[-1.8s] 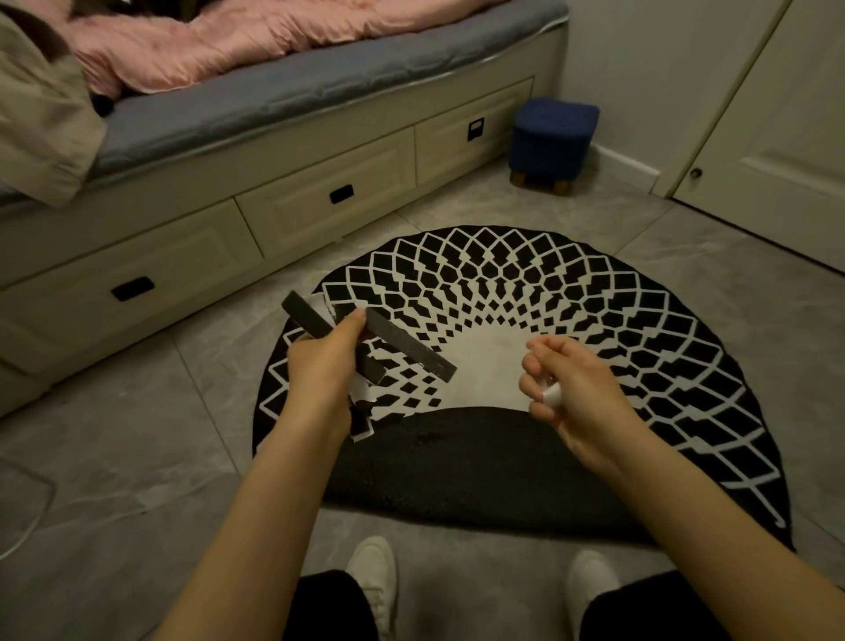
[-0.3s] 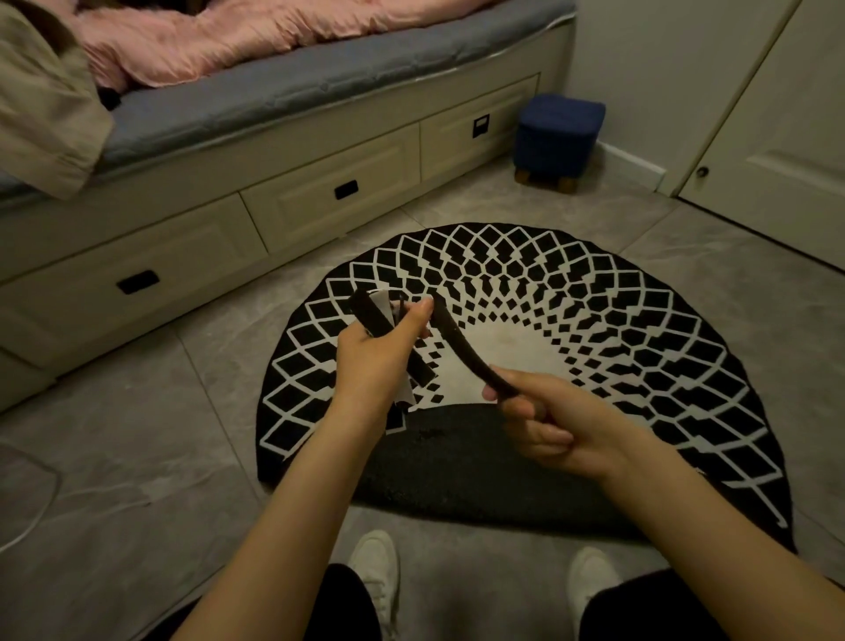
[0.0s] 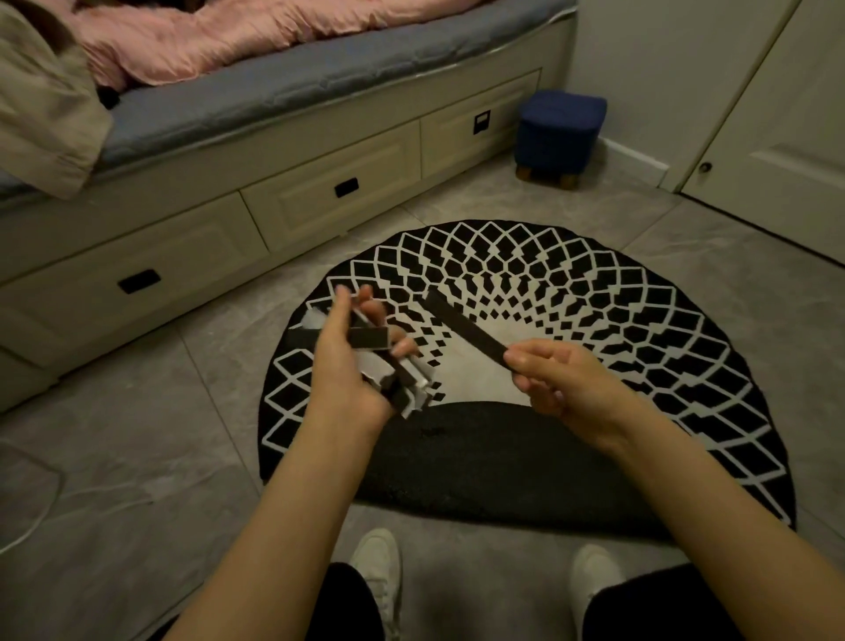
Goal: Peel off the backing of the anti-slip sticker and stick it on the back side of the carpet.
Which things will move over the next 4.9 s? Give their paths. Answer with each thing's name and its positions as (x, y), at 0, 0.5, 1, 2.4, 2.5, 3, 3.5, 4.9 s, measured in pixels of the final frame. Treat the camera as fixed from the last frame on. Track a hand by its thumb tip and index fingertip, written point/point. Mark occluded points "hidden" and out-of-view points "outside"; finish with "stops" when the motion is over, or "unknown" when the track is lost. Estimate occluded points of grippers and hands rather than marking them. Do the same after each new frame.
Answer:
bunch of anti-slip sticker strips: (378, 358) (412, 357) (379, 419) (429, 459) (434, 459) (434, 455) (437, 454) (441, 460)
black anti-slip sticker strip: (469, 330) (471, 348) (482, 397) (451, 417) (449, 418) (449, 415) (452, 416) (451, 402)
left hand: (359, 283)/(380, 291) (429, 308)/(437, 317) (406, 399)/(401, 404) (427, 454)/(440, 423) (427, 455)/(438, 424) (426, 453)/(432, 423) (426, 450)/(430, 422) (462, 442)/(467, 441)
right hand: (504, 353)/(493, 361) (492, 355)/(489, 362) (467, 397)/(471, 398) (449, 416)/(461, 406) (448, 417)/(460, 407) (444, 413)/(470, 406) (450, 414)/(484, 407) (478, 436)/(473, 439)

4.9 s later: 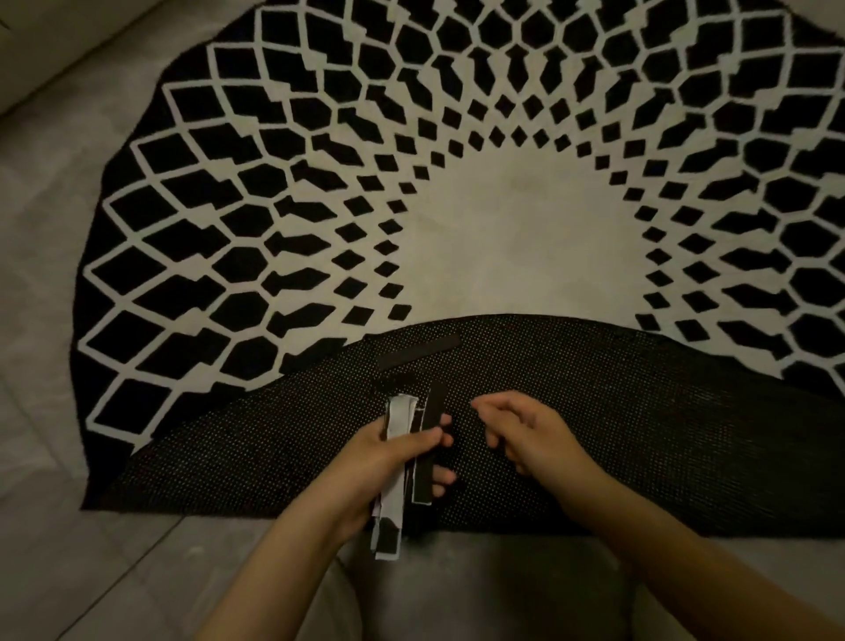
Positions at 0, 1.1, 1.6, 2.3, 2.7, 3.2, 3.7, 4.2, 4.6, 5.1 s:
bunch of anti-slip sticker strips: (401, 469) (381, 446) (393, 447) (398, 442) (390, 446) (376, 441) (356, 419) (304, 411) (297, 409) (322, 401)
black anti-slip sticker strip: hidden (430, 384) (444, 431) (441, 433) (444, 415) (470, 442) (429, 391) (370, 354) (354, 351) (389, 373)
white backing paper scraps: hidden hidden (526, 400) (512, 387) hidden hidden hidden (538, 377) (558, 361) (515, 352)
left hand: (443, 429)/(454, 418) (419, 377)/(433, 390) (442, 421)/(436, 416) (445, 418)/(449, 402) (450, 403)/(455, 391) (446, 389)/(444, 403) (393, 361)/(386, 372) (320, 346)/(317, 355) (304, 340)/(301, 349) (342, 347)/(343, 365)
right hand: (476, 404)/(465, 405) (456, 404)/(441, 387) (466, 382)/(460, 358) (452, 381)/(444, 373) (458, 376)/(461, 371) (448, 386)/(450, 382) (448, 396)/(442, 390) (487, 346)/(485, 353) (545, 306)/(537, 313) (507, 347)/(485, 327)

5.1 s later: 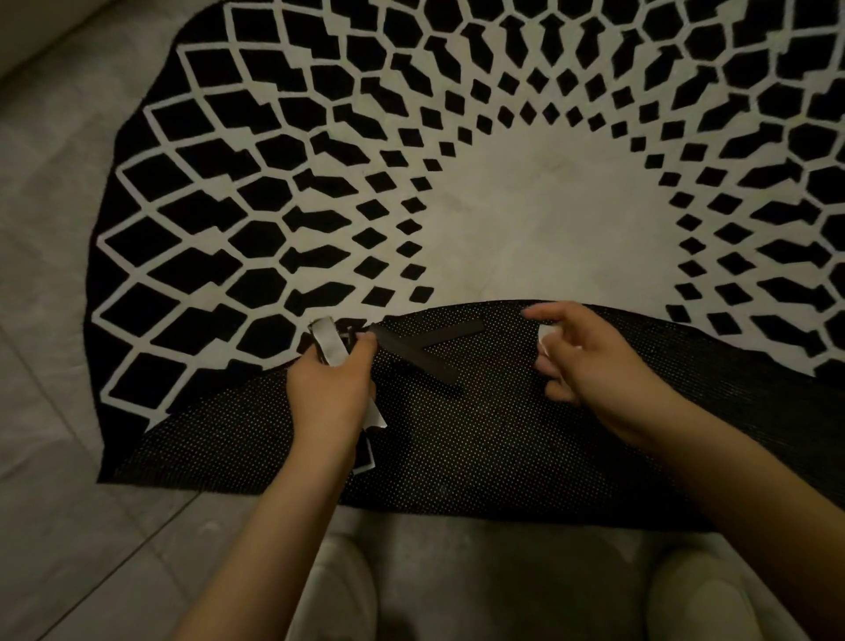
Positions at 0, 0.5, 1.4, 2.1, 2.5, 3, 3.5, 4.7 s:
bunch of anti-slip sticker strips: (347, 383) (384, 409) (477, 386) (539, 394) (546, 400) stops
black anti-slip sticker strip: (416, 357) (454, 350) (597, 332) (615, 325) (624, 333) (634, 338) stops
white backing paper scraps: (547, 340) hidden hidden (691, 340) (697, 351) (699, 355) hidden (737, 356)
left hand: (368, 328)/(370, 347) (405, 335)/(408, 345) (496, 392)/(494, 379) (534, 376)/(569, 343) (542, 395)/(575, 362) (550, 391)/(565, 375) (551, 388)/(575, 355) (551, 397)/(574, 355)
right hand: (538, 335)/(516, 312) (487, 362)/(472, 368) (620, 339)/(615, 338) (642, 316)/(634, 316) (647, 327)/(643, 326) (649, 331)/(648, 329) (638, 334)/(654, 334) (672, 350)/(696, 350)

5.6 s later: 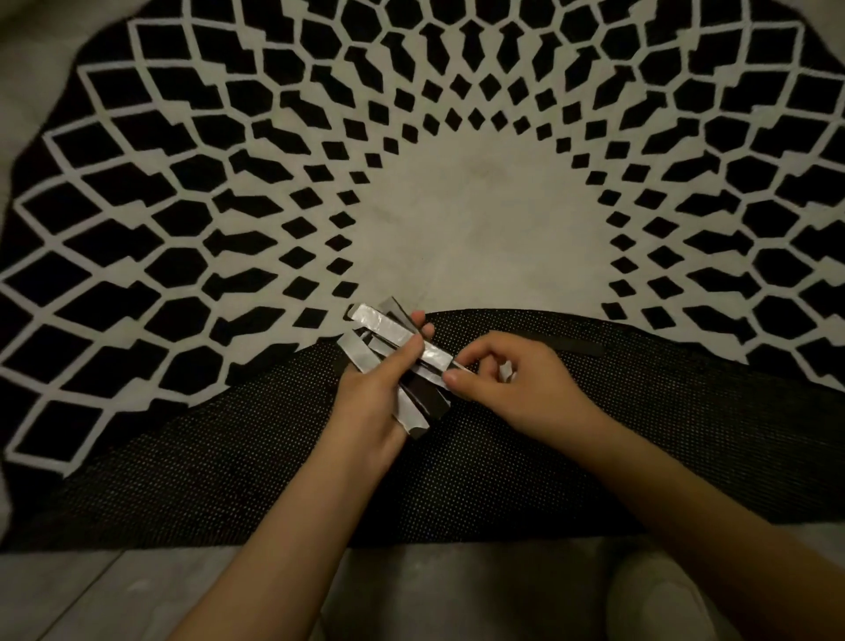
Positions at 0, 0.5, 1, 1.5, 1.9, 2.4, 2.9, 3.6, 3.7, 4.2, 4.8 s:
bunch of anti-slip sticker strips: (399, 370) (410, 377) (375, 395) (368, 397) (369, 388) (383, 367) (410, 378) (405, 416) (405, 413) (409, 389) (398, 393)
black anti-slip sticker strip: (403, 337) (410, 336) (477, 286) (451, 352) (444, 340) (451, 383) (467, 418) (468, 374) (468, 371) (469, 370) (467, 360)
white backing paper scraps: (506, 370) (503, 372) (560, 360) (554, 355) (550, 351) (545, 347) (526, 357) (521, 389) (520, 386) (517, 394) (517, 421)
left hand: (423, 338)/(424, 310) (433, 334)/(423, 315) (384, 326)/(387, 338) (416, 332)/(419, 346) (406, 348)/(413, 350) (426, 343)/(426, 335) (460, 366)/(460, 363) (460, 359)/(467, 375) (461, 359)/(468, 374) (463, 364)/(456, 360) (449, 358)/(440, 346)
right hand: (443, 374)/(451, 368) (452, 354)/(448, 364) (505, 330)/(495, 323) (495, 374)/(484, 362) (490, 324)/(483, 319) (486, 332)/(484, 337) (463, 361)/(454, 349) (473, 354)/(467, 355) (472, 351)/(465, 350) (472, 363)/(465, 354) (483, 346)/(463, 341)

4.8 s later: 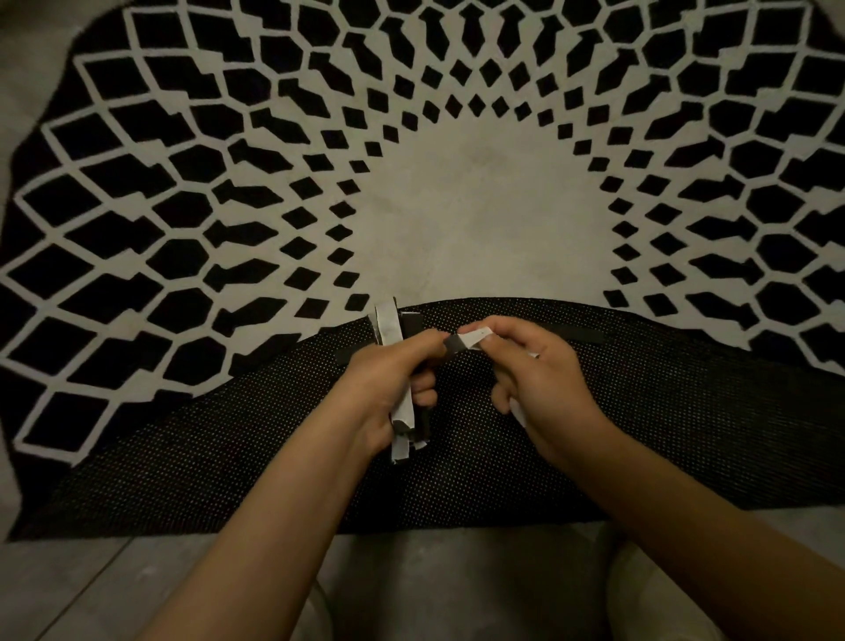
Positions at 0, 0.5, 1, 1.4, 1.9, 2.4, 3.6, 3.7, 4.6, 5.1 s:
bunch of anti-slip sticker strips: (400, 381) (374, 389) (358, 388) (342, 384) (376, 362) (402, 362) (520, 427) stops
black anti-slip sticker strip: (469, 348) (462, 349) (457, 346) (427, 344) (453, 354) (474, 366) (722, 354) (746, 354) (777, 375) (772, 379)
white backing paper scraps: (519, 407) (547, 377) (573, 338) (594, 332) (538, 353) (561, 388) (714, 455) (728, 452) (745, 459) (754, 430)
left hand: (450, 346)/(442, 334) (421, 354)/(411, 356) (405, 356)/(394, 360) (384, 355)/(377, 360) (419, 358)/(416, 351) (430, 377)/(438, 362) (535, 426)/(537, 363) stops
right hand: (484, 334)/(465, 328) (525, 306)/(509, 310) (564, 286)/(570, 287) (585, 282)/(568, 267) (508, 300)/(490, 346) (507, 330)/(495, 380) (714, 367)/(727, 388) (733, 367)/(751, 391) (741, 381)/(763, 401) (733, 377)/(741, 386)

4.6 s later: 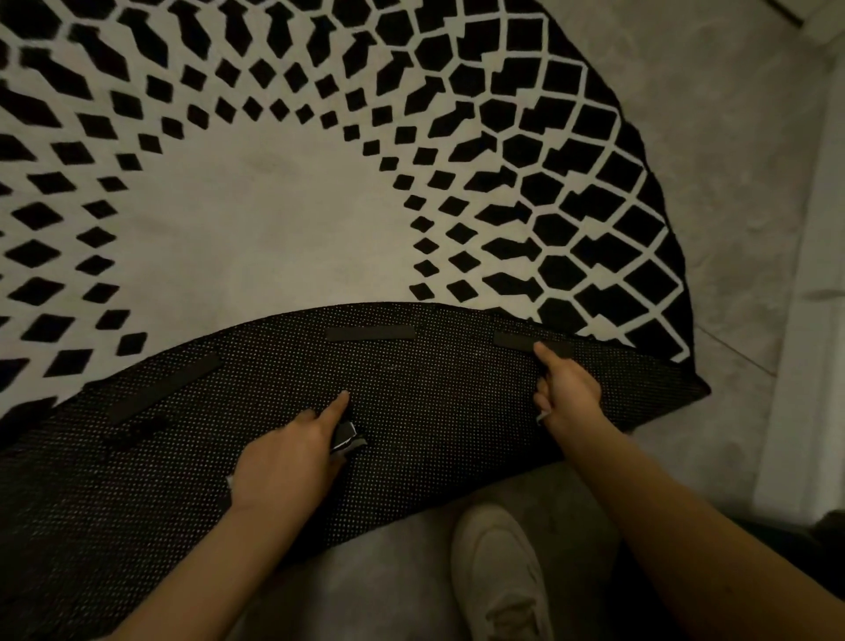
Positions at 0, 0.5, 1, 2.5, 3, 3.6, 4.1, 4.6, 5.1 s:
bunch of anti-slip sticker strips: (345, 439) (345, 439) (346, 440) (342, 438) (218, 427) (7, 451) outside outside outside
black anti-slip sticker strip: (527, 344) (528, 346) (527, 346) (524, 347) (478, 319) stops
white backing paper scraps: (543, 415) (549, 387) (554, 362) hidden hidden (460, 317) (408, 296) hidden hidden
round black and white patterned carpet: (268, 241) (268, 241) (268, 241) (268, 241) (268, 241) (267, 248) (260, 245) (232, 244) (249, 249)
left hand: (358, 431)/(353, 366) (356, 432)/(352, 366) (356, 431)/(351, 366) (350, 433)/(348, 370) (247, 422)/(231, 383) (43, 444)/(3, 417) outside outside outside
right hand: (532, 347)/(547, 361) (528, 345)/(535, 351) (527, 346)/(555, 357) (557, 342)/(556, 356) (522, 308)/(512, 307) (423, 317)/(437, 299) (373, 292)/(377, 290) (240, 504)/(262, 387) (259, 554)/(219, 451)

